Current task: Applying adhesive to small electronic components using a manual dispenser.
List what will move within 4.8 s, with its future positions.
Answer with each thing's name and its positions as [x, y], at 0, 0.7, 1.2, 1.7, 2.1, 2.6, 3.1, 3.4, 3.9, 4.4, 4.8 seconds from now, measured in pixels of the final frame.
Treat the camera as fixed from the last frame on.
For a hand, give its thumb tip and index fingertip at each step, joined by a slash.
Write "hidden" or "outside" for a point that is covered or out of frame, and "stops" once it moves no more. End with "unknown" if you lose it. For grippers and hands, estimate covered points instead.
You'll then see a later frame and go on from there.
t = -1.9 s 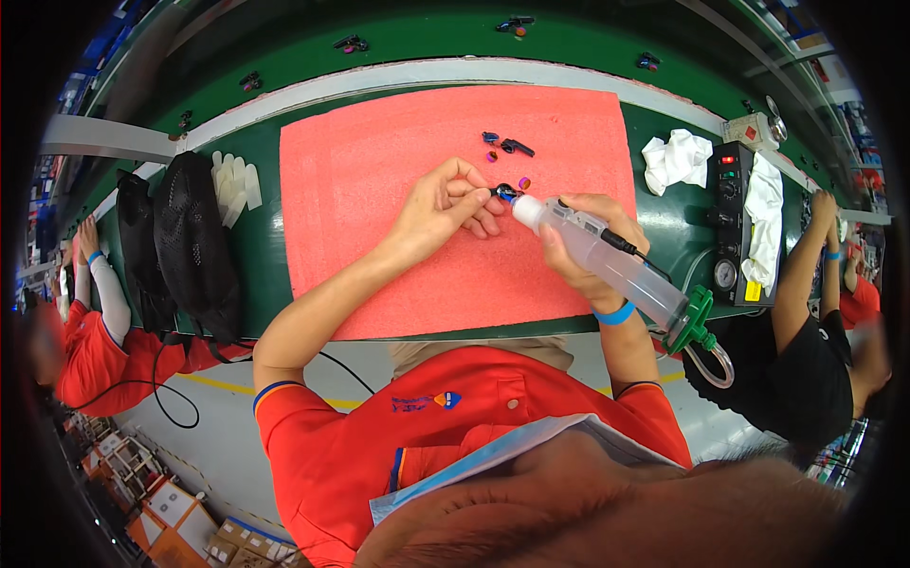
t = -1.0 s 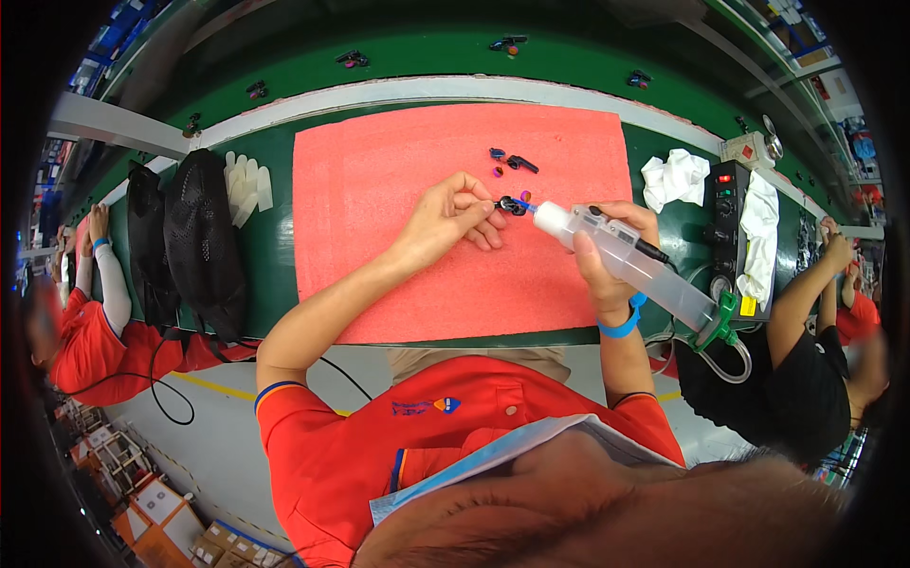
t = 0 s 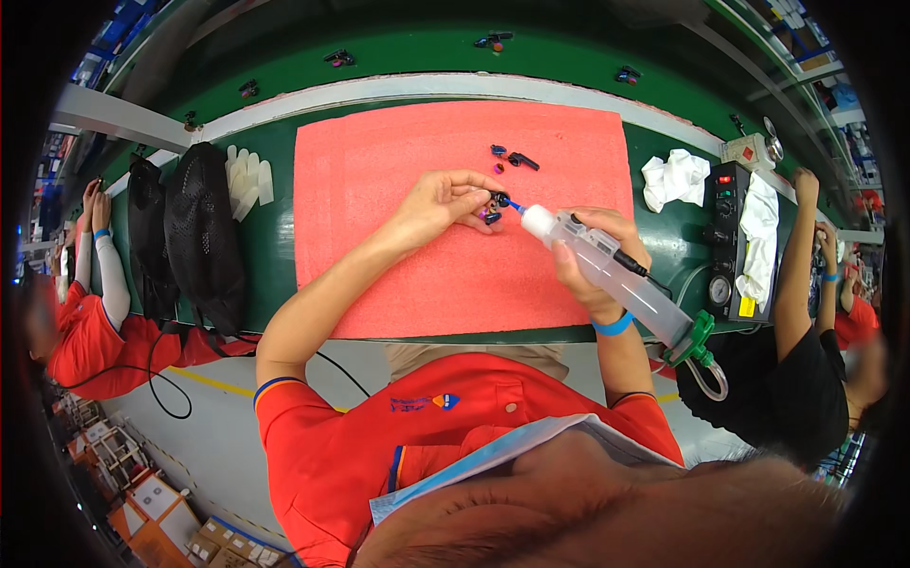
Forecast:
clear adhesive dispenser syringe: [617, 277] [600, 281] [595, 285] [591, 284] [612, 275] [612, 278] [604, 275] [605, 279] [630, 263] [619, 269] [615, 267]
black earbud assembly: [495, 206] [492, 207] [494, 208] [495, 207] [507, 174] [498, 54] [475, 50] stops
black earbud assembly: [493, 41] [493, 41] [493, 41] [493, 41] [493, 41] [470, 44] [451, 48] [441, 50] [518, 197] stops
left hand: [489, 194]/[503, 191] [491, 197]/[505, 193] [492, 197]/[505, 194] [492, 196]/[505, 192] [487, 160]/[499, 157] [481, 47]/[479, 42] [439, 38]/[442, 33] [432, 41]/[432, 35] [497, 192]/[494, 191] [499, 199]/[499, 197] [499, 200]/[499, 199]
right hand: [556, 242]/[587, 212] [541, 242]/[569, 216] [540, 241]/[566, 217] [537, 243]/[563, 218] [555, 237]/[590, 208] [569, 234]/[607, 208] [562, 230]/[594, 204] [563, 236]/[596, 209] [574, 232]/[605, 202] [558, 233]/[584, 206] [552, 229]/[579, 205]

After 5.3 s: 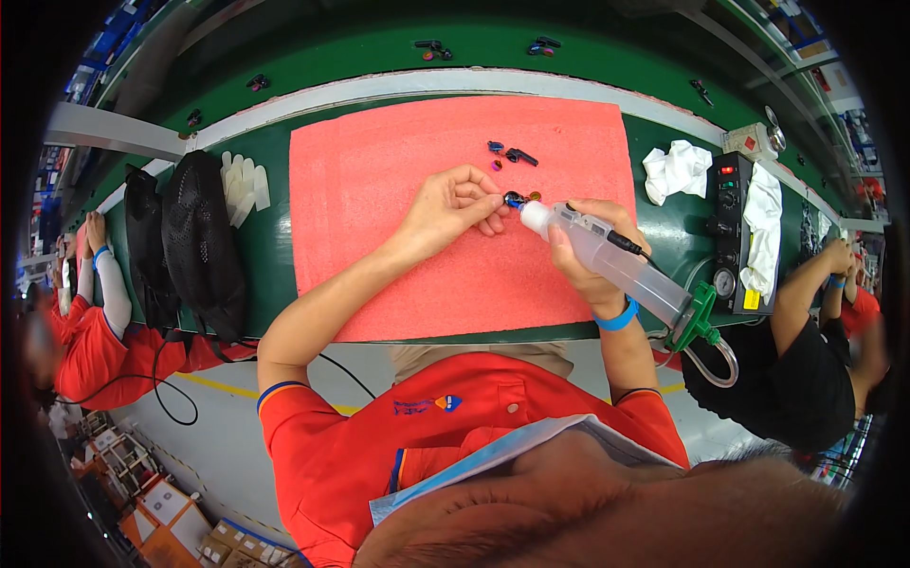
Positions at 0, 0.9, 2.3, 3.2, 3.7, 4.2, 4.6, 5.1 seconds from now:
clear adhesive dispenser syringe: [619, 266] [621, 253] [612, 276] [611, 279] [610, 282] [601, 280] [628, 275] [633, 292]
black earbud assembly: [516, 200] [516, 202] [498, 209] [499, 209] [501, 209] [503, 213] [502, 210] [499, 206]
right hand: [553, 231]/[577, 203] [554, 225]/[581, 199] [549, 238]/[578, 211] [548, 241]/[574, 215] [549, 243]/[580, 215] [544, 242]/[571, 216] [563, 239]/[593, 214] [581, 268]/[633, 228]

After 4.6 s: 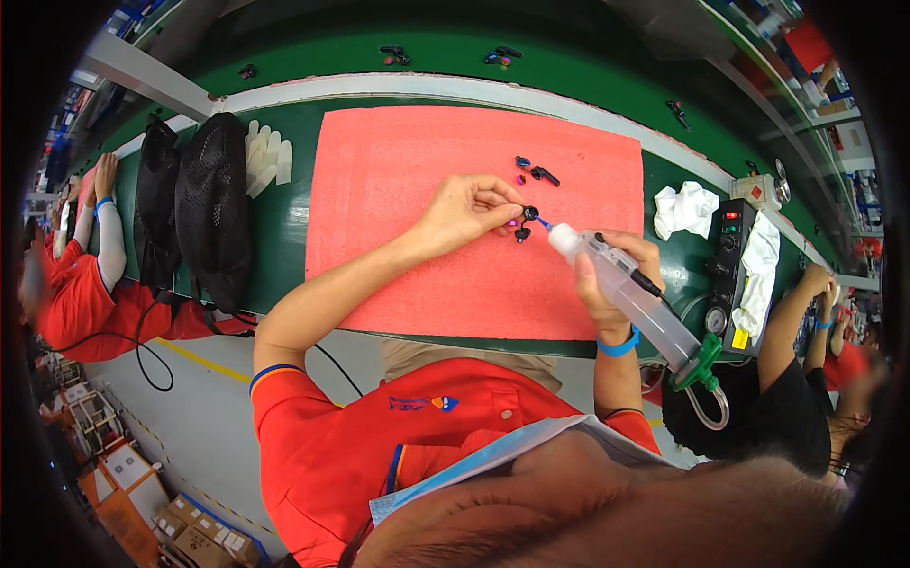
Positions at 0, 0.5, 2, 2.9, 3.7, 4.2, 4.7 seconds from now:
black earbud assembly: [526, 220] [524, 216] [529, 62] stops
black earbud assembly: [502, 57] [502, 57] [486, 59] [538, 199] [540, 206] hidden hidden
left hand: [516, 211]/[520, 205] [511, 210]/[511, 200] [476, 45]/[480, 38] [514, 201]/[512, 199] [515, 209]/[515, 206] unknown
right hand: [576, 257]/[608, 237] [593, 284]/[644, 254] [597, 251]/[636, 231] [583, 252]/[616, 227] [567, 243]/[597, 222] stops

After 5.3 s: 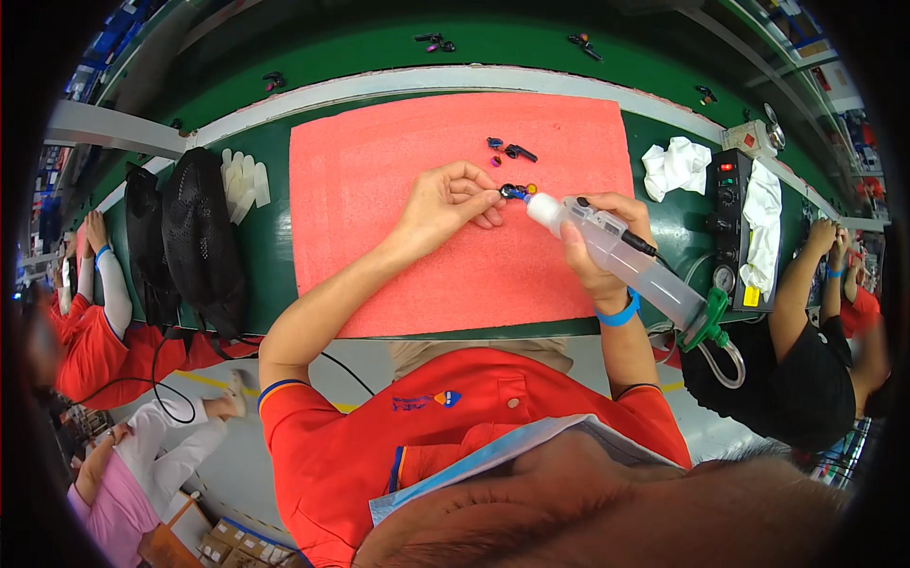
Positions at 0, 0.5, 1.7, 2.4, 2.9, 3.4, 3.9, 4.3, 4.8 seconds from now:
clear adhesive dispenser syringe: [626, 260] [639, 272] [605, 270] [606, 270] [604, 270] [617, 272] [619, 282] [616, 271] [615, 275]
black earbud assembly: [513, 190] [496, 227] [488, 207] [488, 207] [487, 207] [487, 152] [470, 42] [448, 40] [448, 40]
black earbud assembly: [584, 45] [584, 45] [584, 45] [584, 45] [584, 45] [584, 45] [584, 45] [557, 26] [531, 11]
right hand: [560, 224]/[593, 194] [592, 242]/[636, 202] [542, 236]/[568, 207] [544, 237]/[570, 208] [543, 236]/[570, 208] [567, 229]/[604, 204] [569, 238]/[607, 210] [563, 225]/[603, 200] unknown

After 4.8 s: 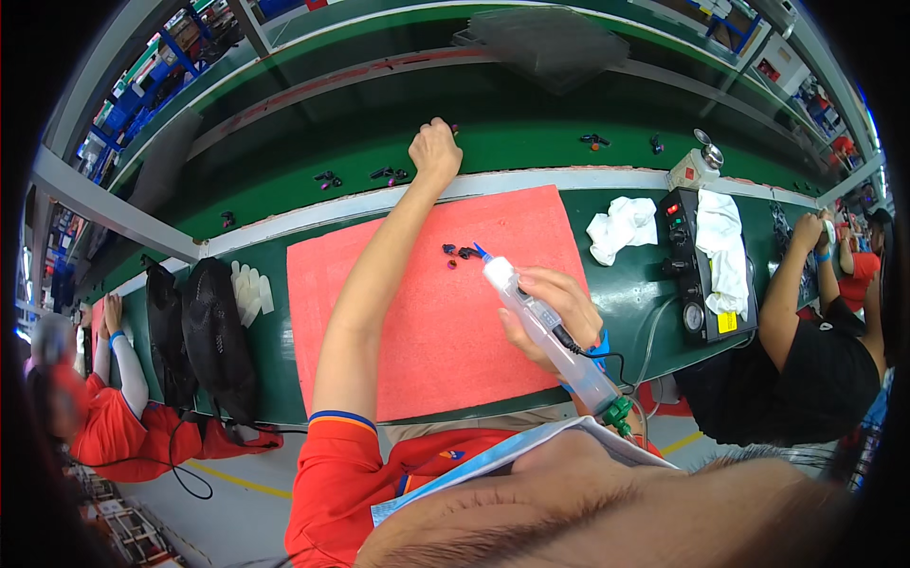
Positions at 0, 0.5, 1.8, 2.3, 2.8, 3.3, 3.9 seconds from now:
clear adhesive dispenser syringe: [555, 341] [554, 344] [568, 326] [568, 328] [568, 330] [578, 329] [570, 343]
black earbud assembly: [454, 129] [440, 158] [466, 289] [466, 291] [466, 292] [463, 290] [449, 296]
left hand: [449, 144]/[440, 135] [428, 157]/[427, 153] [458, 294]/[460, 293] [459, 296]/[460, 295] [460, 294]/[461, 294] [457, 291]/[458, 291] [452, 289]/[461, 287]

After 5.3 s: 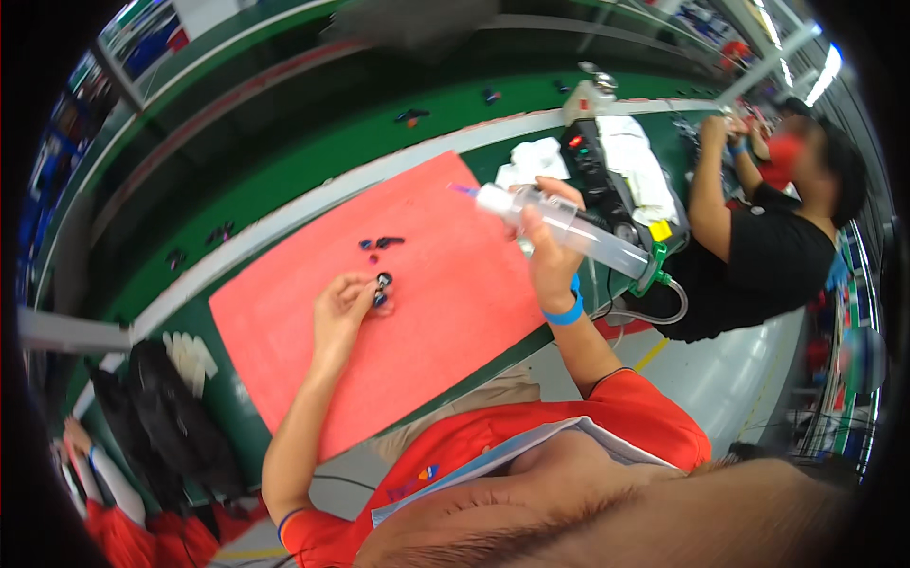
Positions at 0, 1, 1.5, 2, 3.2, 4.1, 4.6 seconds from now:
clear adhesive dispenser syringe: [572, 233] [587, 214] stops
black earbud assembly: [381, 288] [379, 281] [382, 281] [384, 286] [408, 291] stops
white wiping cloth: [644, 187] [644, 187] [658, 183] [624, 121] [466, 299] [446, 271] [456, 255]
left hand: [373, 285]/[378, 280] [369, 278]/[372, 274] [372, 277]/[374, 271] [374, 282]/[376, 276] [396, 295]/[390, 283] stops
right hand: [521, 215]/[528, 193] [630, 174]/[615, 166] [686, 163]/[684, 167] [632, 81]/[634, 77] [466, 282]/[440, 277] [444, 272]/[422, 265] [460, 255]/[439, 249]

